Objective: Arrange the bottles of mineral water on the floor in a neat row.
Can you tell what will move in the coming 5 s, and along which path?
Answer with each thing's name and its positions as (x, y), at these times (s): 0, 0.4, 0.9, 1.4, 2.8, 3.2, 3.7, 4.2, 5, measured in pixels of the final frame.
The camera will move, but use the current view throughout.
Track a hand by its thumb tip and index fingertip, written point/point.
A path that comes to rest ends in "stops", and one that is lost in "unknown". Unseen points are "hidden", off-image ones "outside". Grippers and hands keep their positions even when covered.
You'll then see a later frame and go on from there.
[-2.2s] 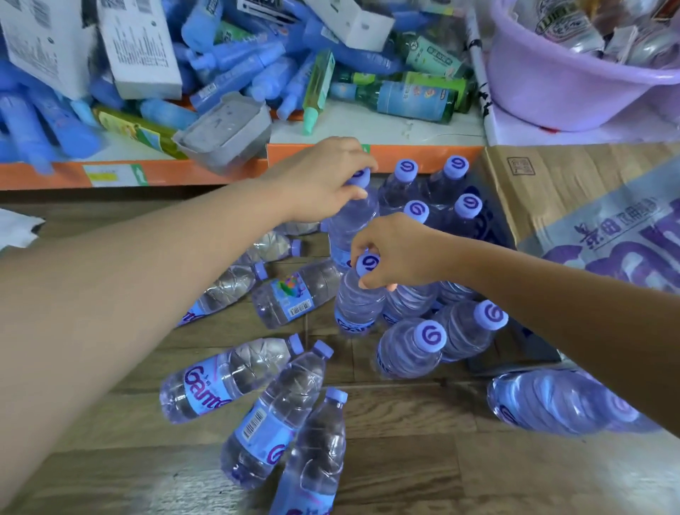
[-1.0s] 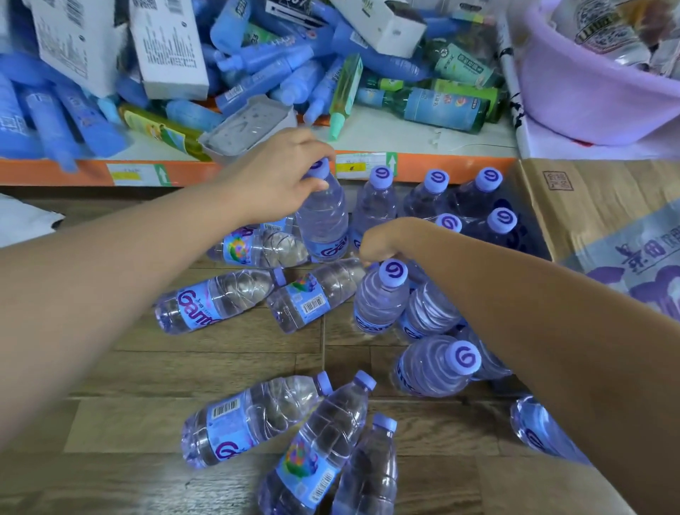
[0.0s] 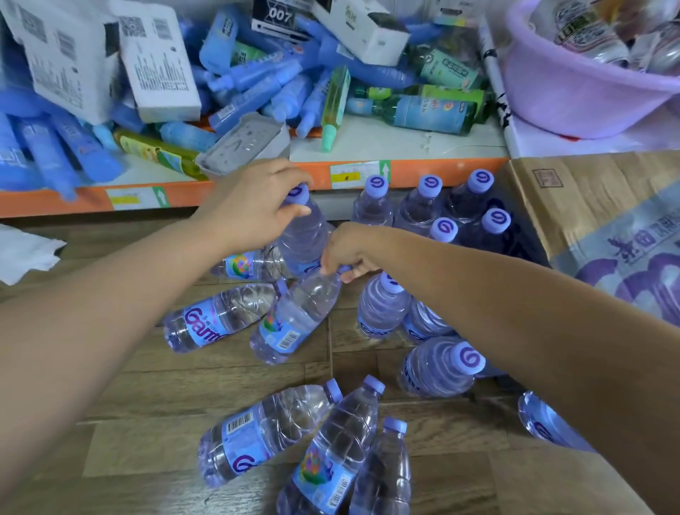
clear water bottle with purple cap: (303, 234) (306, 245) (317, 270) (319, 282) (356, 346) (375, 356) (388, 365) stops
clear water bottle with purple cap: (297, 313) (368, 238) (381, 253) (376, 255) (380, 261) stops
clear water bottle with purple cap: (331, 454) (331, 454) (331, 454) (331, 454) (328, 487) (337, 490) (340, 495) (339, 509) (312, 442)
left hand: (307, 204)/(308, 179) (303, 215)/(310, 188) (315, 249)/(323, 224) (319, 262)/(323, 241) (366, 329)/(379, 304) (380, 340)/(396, 319) (397, 355)/(416, 339) (398, 364)/(423, 341) (266, 386)/(271, 383)
right hand: (323, 278)/(321, 274) (360, 192)/(366, 193) (389, 227)/(371, 224) (371, 216)/(387, 219) (390, 421)/(354, 383) (396, 418)/(358, 384) (404, 423)/(371, 397) (402, 419)/(372, 401) (306, 338)/(326, 336)

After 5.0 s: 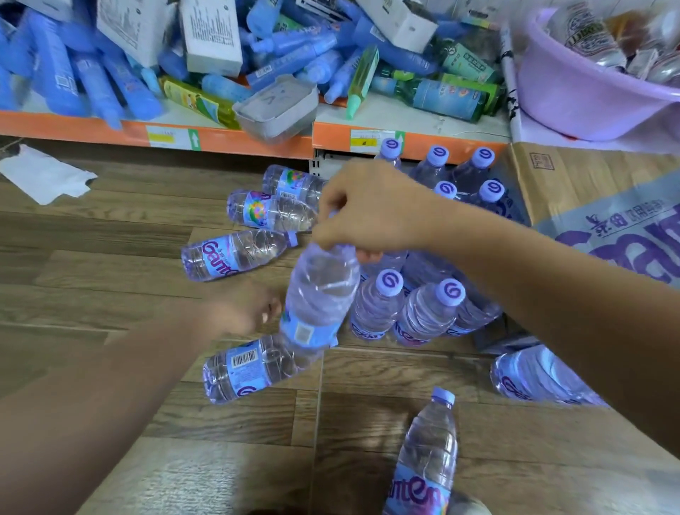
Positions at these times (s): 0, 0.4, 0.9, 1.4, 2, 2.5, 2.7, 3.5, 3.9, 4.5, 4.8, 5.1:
clear water bottle with purple cap: (320, 292) (338, 228) (340, 193) (340, 188) (339, 207) (341, 224) (337, 229) (343, 239) (341, 233) stops
clear water bottle with purple cap: (260, 365) (284, 373) (284, 367) (272, 349) (320, 289) (329, 301) (329, 302) (331, 295) (332, 297) (331, 293) stops
left hand: (268, 312)/(273, 313) (350, 349)/(337, 322) (312, 320)/(316, 309) (316, 305)/(321, 295) (331, 268)/(346, 263) (340, 284)/(350, 277) (339, 289)/(346, 282) (336, 281)/(349, 269) (337, 281)/(356, 270) (339, 280)/(347, 254) (340, 280)/(347, 256) (341, 241)/(333, 251)
right hand: (321, 232)/(336, 238) (343, 178)/(348, 182) (328, 154)/(343, 147) (336, 152)/(340, 141) (331, 179)/(342, 170) (332, 194)/(349, 190) (326, 203)/(345, 207) (320, 210)/(350, 220) (316, 209)/(349, 213) (325, 226)/(344, 211) (325, 225)/(342, 201) (383, 230)/(403, 244)

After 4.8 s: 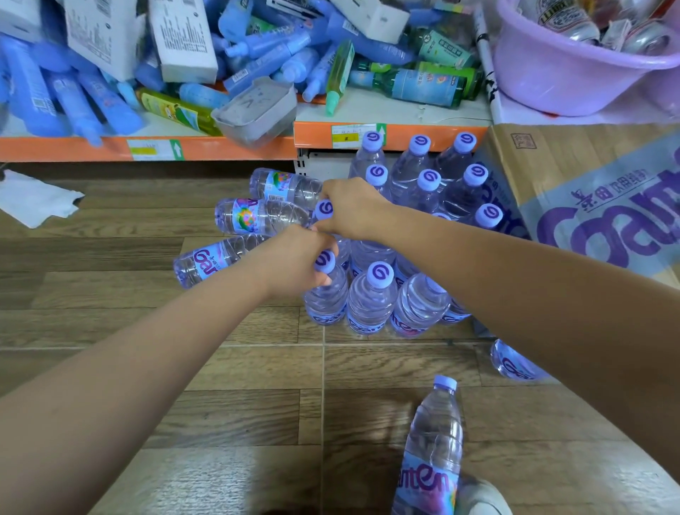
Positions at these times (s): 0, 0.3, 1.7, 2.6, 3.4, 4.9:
clear water bottle with purple cap: (430, 451) (430, 451) (390, 471) (245, 255) (318, 162) (316, 161)
clear water bottle with purple cap: (286, 188) (286, 188) (286, 188) (286, 188) (277, 169) (271, 172)
left hand: (331, 276)/(336, 251) (329, 237)/(322, 248) (291, 230)/(291, 249) (212, 191)/(219, 197) (291, 186)/(301, 175) (279, 161)/(286, 154)
right hand: (312, 223)/(328, 198) (369, 222)/(389, 235) (385, 449)/(391, 413) (219, 221)/(218, 221) (311, 137)/(314, 141) (316, 137)/(324, 128)

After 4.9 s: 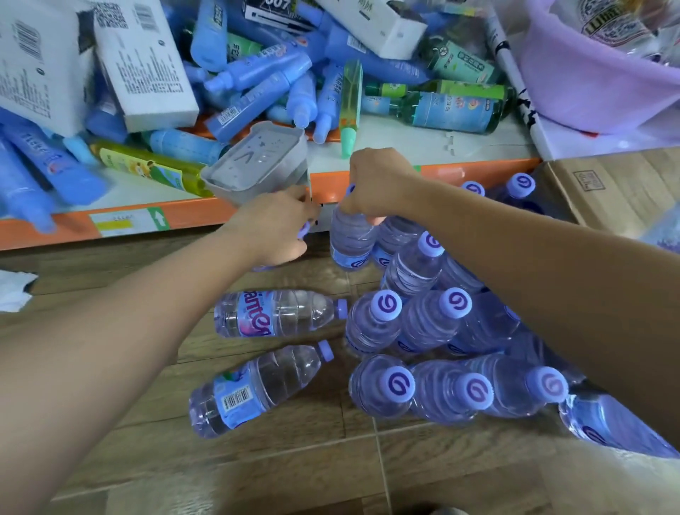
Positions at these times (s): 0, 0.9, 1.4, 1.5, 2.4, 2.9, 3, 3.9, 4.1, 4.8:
clear water bottle with purple cap: (289, 242) (326, 264) (372, 261) (373, 262) (362, 270) stops
clear water bottle with purple cap: (278, 314) (278, 314) (278, 314) (278, 314) (278, 314) (257, 308) (274, 317) (238, 307) (223, 310) (217, 306)
clear water bottle with purple cap: (258, 388) (258, 388) (258, 388) (258, 388) (258, 388) (258, 388) (258, 388) (271, 425) (257, 432) (278, 319)
left hand: (300, 230)/(306, 217) (342, 248)/(344, 228) (400, 240)/(399, 214) (395, 243)/(401, 220) (331, 286)/(312, 279) (324, 318)/(326, 301) (315, 306)/(306, 292) (297, 277)/(285, 252) (282, 266)/(270, 246) (244, 248)/(248, 256)
right hand: (348, 200)/(362, 192) (344, 195)/(369, 187) (391, 156)/(387, 165) (393, 159)/(392, 171) (382, 179)/(386, 190) (323, 257)/(319, 273) (304, 290)/(301, 305) (332, 392)/(333, 382) (316, 375)/(319, 374) (252, 302)/(248, 292)

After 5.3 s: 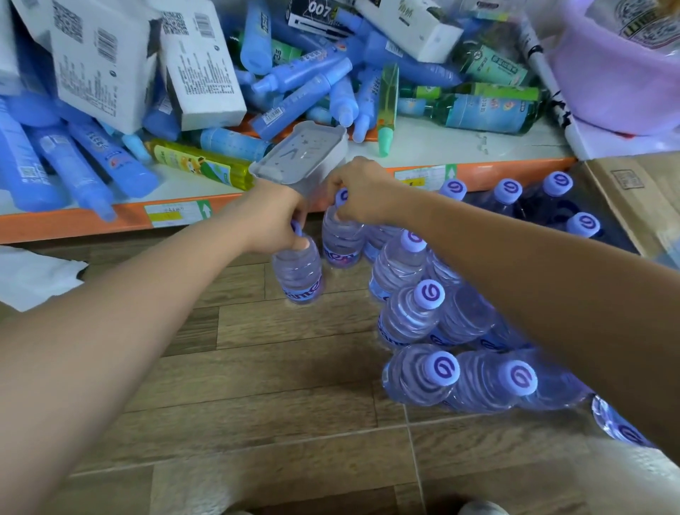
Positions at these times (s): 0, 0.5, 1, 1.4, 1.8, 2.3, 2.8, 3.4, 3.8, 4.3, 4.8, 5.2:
clear water bottle with purple cap: (297, 268) (323, 272) (343, 272) (358, 277) (359, 278) (374, 275) stops
clear water bottle with purple cap: (343, 231) (346, 232) (352, 226) (346, 210) stops
clear water bottle with purple cap: (552, 384) (552, 384) (552, 384) (552, 384) (552, 384) (552, 384) (552, 384) (552, 384) (547, 384) (586, 407) outside outside
clear water bottle with purple cap: hidden hidden hidden hidden hidden hidden (591, 357) (591, 357) (599, 371) (623, 378) outside outside
left hand: (307, 244)/(297, 233) (331, 252)/(325, 239) (355, 248)/(342, 236) (383, 243)/(357, 237) (383, 237)/(348, 238) (407, 170)/(396, 163) (502, 215)/(480, 163) outside/(611, 302) (586, 384)/(560, 339) (645, 389)/(594, 376) outside unknown
right hand: (337, 208)/(333, 195) (345, 195)/(331, 195) (342, 203)/(332, 200) (357, 187)/(347, 169) (367, 182)/(357, 165) (418, 185)/(429, 150) (506, 225)/(509, 182) (640, 311)/(603, 250) (653, 375)/(613, 334) (667, 356)/(633, 346) outside unknown

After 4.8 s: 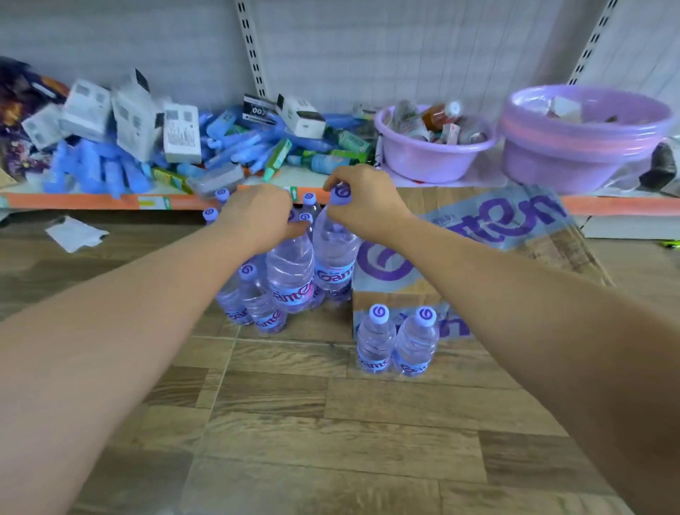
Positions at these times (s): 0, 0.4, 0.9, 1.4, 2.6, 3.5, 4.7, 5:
clear water bottle with purple cap: (261, 301) (261, 301) (261, 301) (261, 301) (261, 301) (261, 301) (350, 388) (405, 385)
clear water bottle with purple cap: (234, 303) (234, 303) (234, 303) (234, 303) (234, 303) (234, 303) (292, 371) (347, 378)
clear water bottle with purple cap: (290, 268) (369, 232) (507, 288) (502, 329) (470, 347) hidden (470, 345) (470, 345)
clear water bottle with purple cap: (336, 244) (436, 237) (573, 287) (543, 337) (510, 338) stops
left hand: (306, 219)/(274, 221) (393, 170)/(343, 165) (534, 230)/(494, 220) (515, 284)/(488, 283) (487, 320)/(452, 299) (216, 279)/(213, 247) (285, 361)/(273, 356) (343, 367)/(332, 358)
right hand: (330, 205)/(327, 189) (428, 167)/(419, 154) (570, 235)/(558, 225) (549, 308)/(540, 299) (485, 309)/(488, 285) (241, 289)/(238, 258) (338, 366)/(338, 352) (397, 368)/(389, 352)

